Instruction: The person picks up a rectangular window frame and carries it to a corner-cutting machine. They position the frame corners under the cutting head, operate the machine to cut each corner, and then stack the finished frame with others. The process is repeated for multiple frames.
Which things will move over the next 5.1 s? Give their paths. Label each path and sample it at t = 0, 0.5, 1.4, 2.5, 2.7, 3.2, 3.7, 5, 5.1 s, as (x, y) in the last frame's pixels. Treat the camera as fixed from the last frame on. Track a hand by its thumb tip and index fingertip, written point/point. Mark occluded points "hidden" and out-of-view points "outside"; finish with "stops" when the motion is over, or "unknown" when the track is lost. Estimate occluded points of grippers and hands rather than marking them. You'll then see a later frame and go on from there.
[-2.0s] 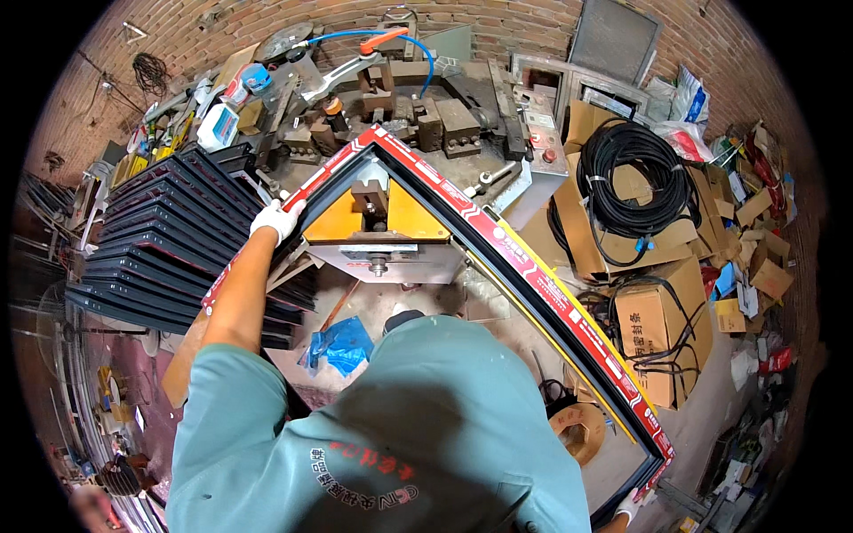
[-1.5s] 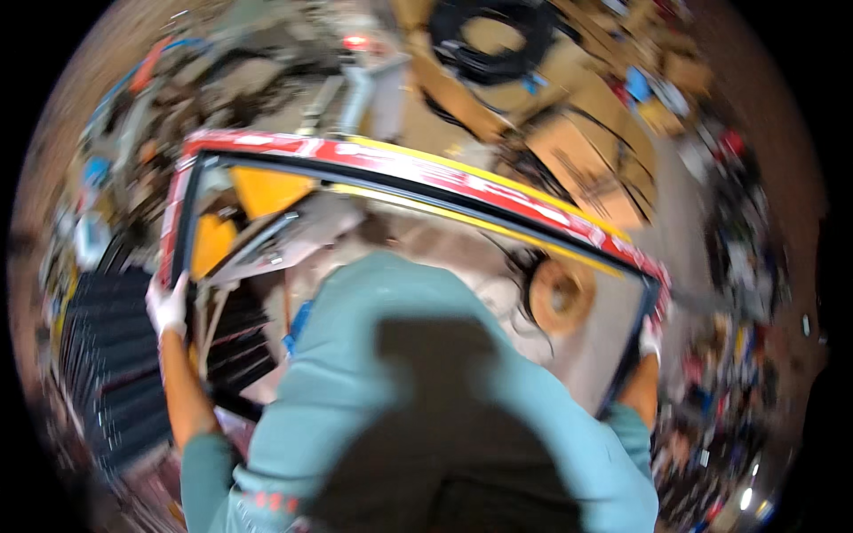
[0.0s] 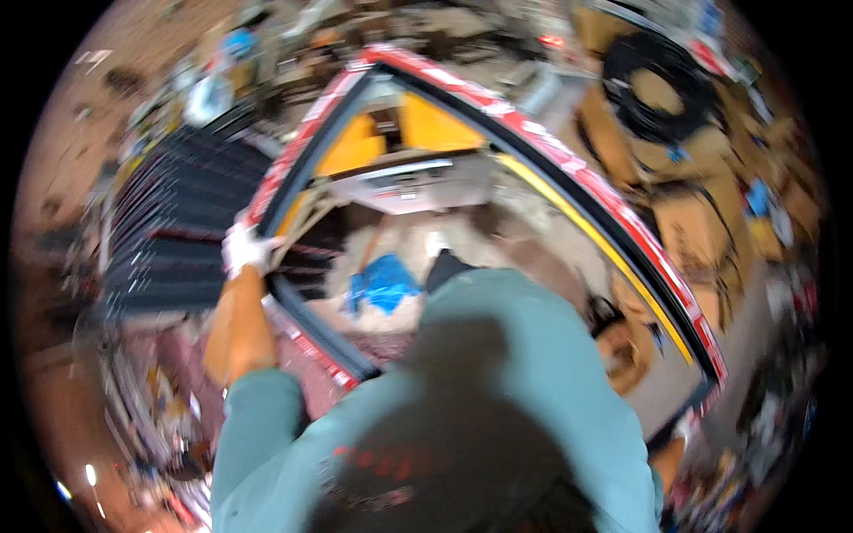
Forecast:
dark window frame with red protective tape: (467, 104) (599, 203) (404, 45) (406, 58) (407, 58) (407, 59) (405, 55) (410, 69) (409, 71)
left hand: (288, 217)/(261, 185) (261, 227)/(230, 188) (333, 150)/(311, 102) (369, 94)/(342, 100) (369, 97)/(343, 101) (350, 55)/(323, 39) (363, 7)/outside (359, 109)/(339, 105) (359, 107)/(338, 104)
right hand: (679, 427)/(688, 424) (674, 411)/(676, 431) (458, 91)/(481, 73) (458, 100)/(471, 92) (459, 99)/(469, 91) (457, 95)/(472, 89) (457, 95)/(472, 88) (457, 98)/(464, 88) (458, 98)/(464, 88)

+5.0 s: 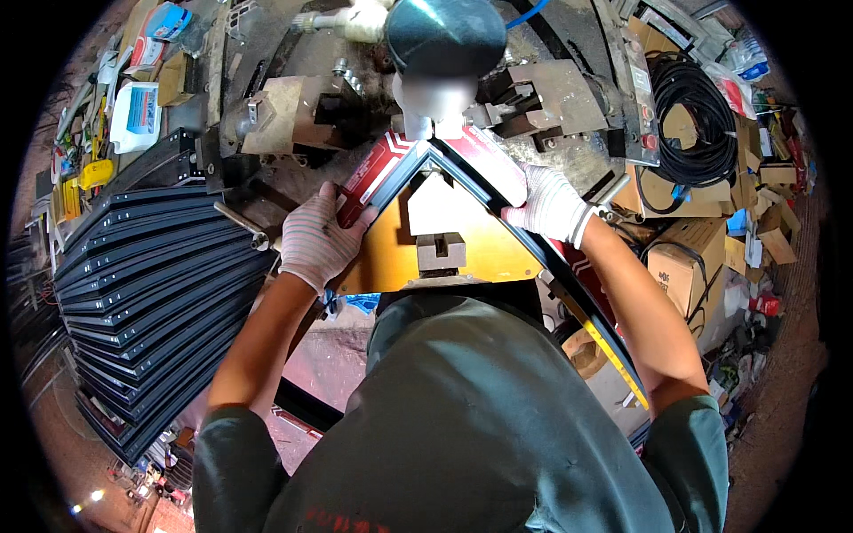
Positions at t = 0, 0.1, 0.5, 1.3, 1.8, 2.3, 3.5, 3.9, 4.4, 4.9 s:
dark window frame with red protective tape: (440, 149) (439, 153) (436, 135) (420, 121) (424, 121) (455, 140) (419, 132) (421, 127) (421, 115) (457, 141)
swing-arm pneumatic clamp with metal cylinder: (440, 64) (440, 64) (440, 64) (440, 64) (440, 64) (440, 64) (440, 64) (440, 64) (440, 64) (401, 25)
left hand: (370, 213)/(339, 200) (370, 213)/(338, 203) (369, 210)/(336, 199) (362, 204)/(331, 197) (365, 205)/(333, 199) (375, 205)/(339, 197) (383, 197)/(348, 185) (382, 198)/(349, 185) (384, 187)/(345, 169) (474, 78)/(358, 22)
right hand: (505, 212)/(508, 181) (506, 212)/(508, 181) (501, 209)/(509, 182) (498, 210)/(500, 181) (493, 207)/(500, 179) (502, 208)/(509, 180) (515, 206)/(505, 171) (515, 204)/(513, 172) (503, 185)/(528, 161) (539, 230)/(559, 198)

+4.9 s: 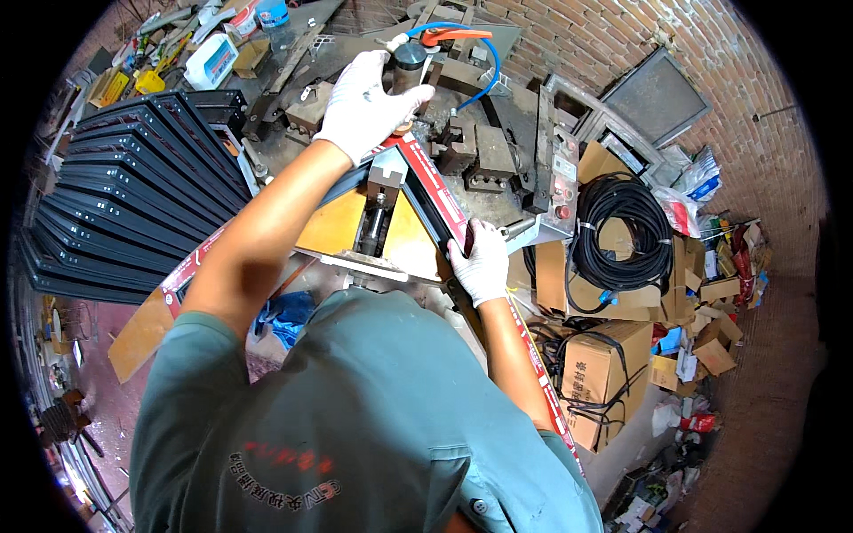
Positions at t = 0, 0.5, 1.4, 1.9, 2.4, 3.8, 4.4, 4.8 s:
dark window frame with red protective tape: (413, 163) (399, 146) (387, 130) (351, 115) (387, 101) (406, 151) (412, 147) (368, 174)
swing-arm pneumatic clamp with metal cylinder: (408, 73) (360, 55) stops
left hand: (427, 94)/(392, 60) (241, 103)/(219, 98) (269, 448)/(283, 452) (226, 425)/(247, 436) (224, 351)/(223, 371) (229, 235)/(218, 250) (180, 327)/(164, 273) (178, 331)/(162, 280)
right hand: (454, 242)/(474, 221) (449, 239)/(471, 217) (494, 271)/(505, 274) (586, 312)/(570, 318) (579, 421)/(562, 413) (453, 451)/(430, 455) (458, 457)/(441, 452) (456, 457)/(437, 456)

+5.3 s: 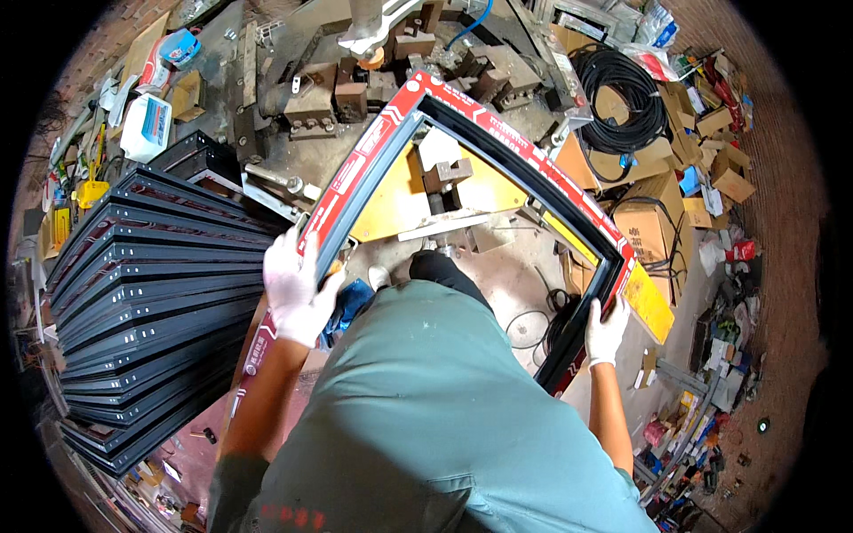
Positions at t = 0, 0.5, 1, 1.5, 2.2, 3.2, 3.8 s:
left hand: (337, 276)/(311, 235) (404, 130)/(374, 122) (417, 124)/(380, 130) (415, 130)/(383, 132) (415, 127)/(378, 133) (417, 123)/(382, 131) (413, 122)/(378, 124)
right hand: (593, 304)/(614, 294) (454, 130)/(474, 116) (428, 119)/(460, 115) (429, 119)/(463, 115) (428, 120)/(461, 116) (429, 118)/(462, 114) (482, 155)/(510, 147)

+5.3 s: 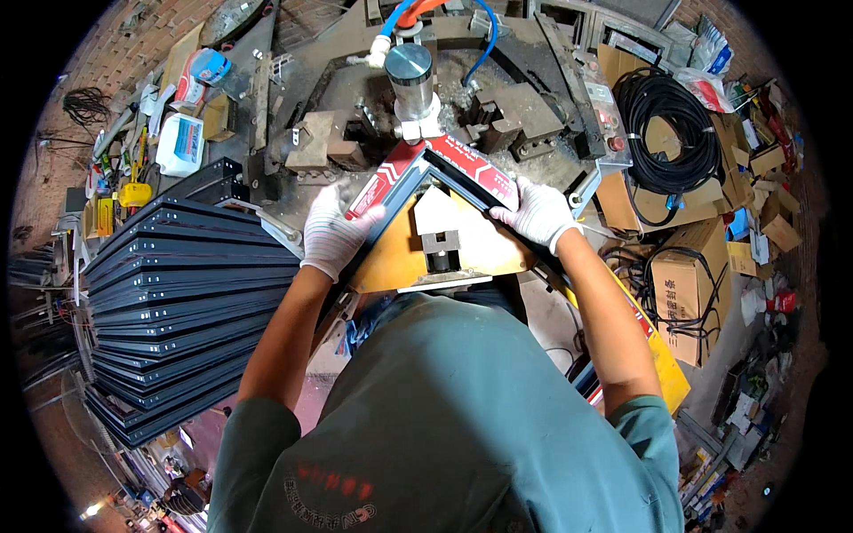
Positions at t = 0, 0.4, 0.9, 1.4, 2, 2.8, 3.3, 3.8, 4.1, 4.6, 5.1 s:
left hand: (377, 208)/(347, 183) (386, 224)/(368, 199) (386, 218)/(363, 207) (384, 215)/(363, 209) (378, 211)/(358, 202) (377, 211)/(358, 200) (374, 212)/(355, 202) (373, 213)/(356, 202) (376, 213)/(354, 206) (381, 211)/(357, 206) (393, 174)/(362, 139)
right hand: (494, 211)/(520, 193) (499, 219)/(519, 195) (503, 216)/(517, 191) (502, 217)/(516, 194) (501, 211)/(503, 203) (498, 213)/(504, 203) (498, 215)/(501, 197) (498, 217)/(503, 196) stops

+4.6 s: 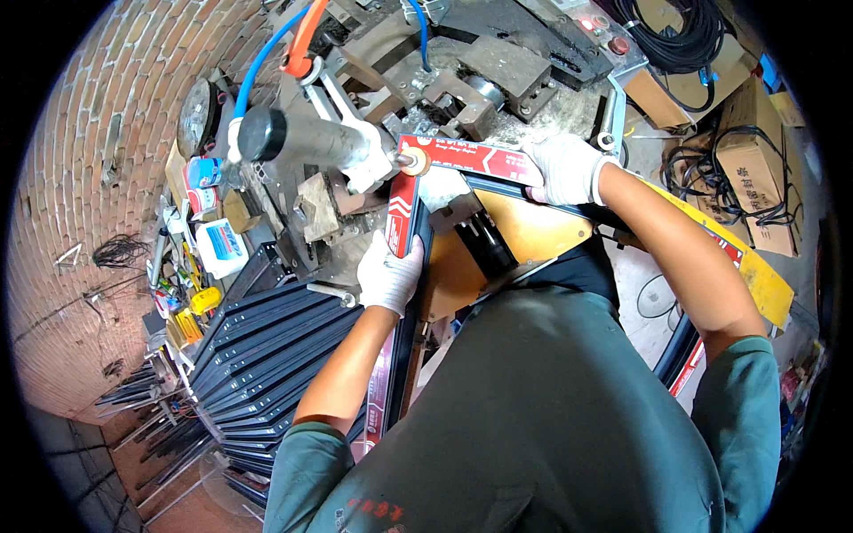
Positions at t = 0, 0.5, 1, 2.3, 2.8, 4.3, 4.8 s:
dark window frame with red protective tape: (437, 153) (432, 155) (419, 159) (372, 455) (373, 456) (445, 218) (494, 162)
swing-arm pneumatic clamp with metal cylinder: (317, 141) (317, 141) (263, 179) (254, 197) stops
left hand: (416, 237)/(393, 241) (398, 211)/(349, 196) (255, 186)/(244, 192) (433, 515)/(438, 529) (429, 517)/(445, 519) (361, 407)/(341, 409) (377, 304)/(346, 316)
right hand: (533, 190)/(536, 164) (530, 188)/(534, 163) (527, 192)/(527, 169) (525, 120)/(516, 77) unknown

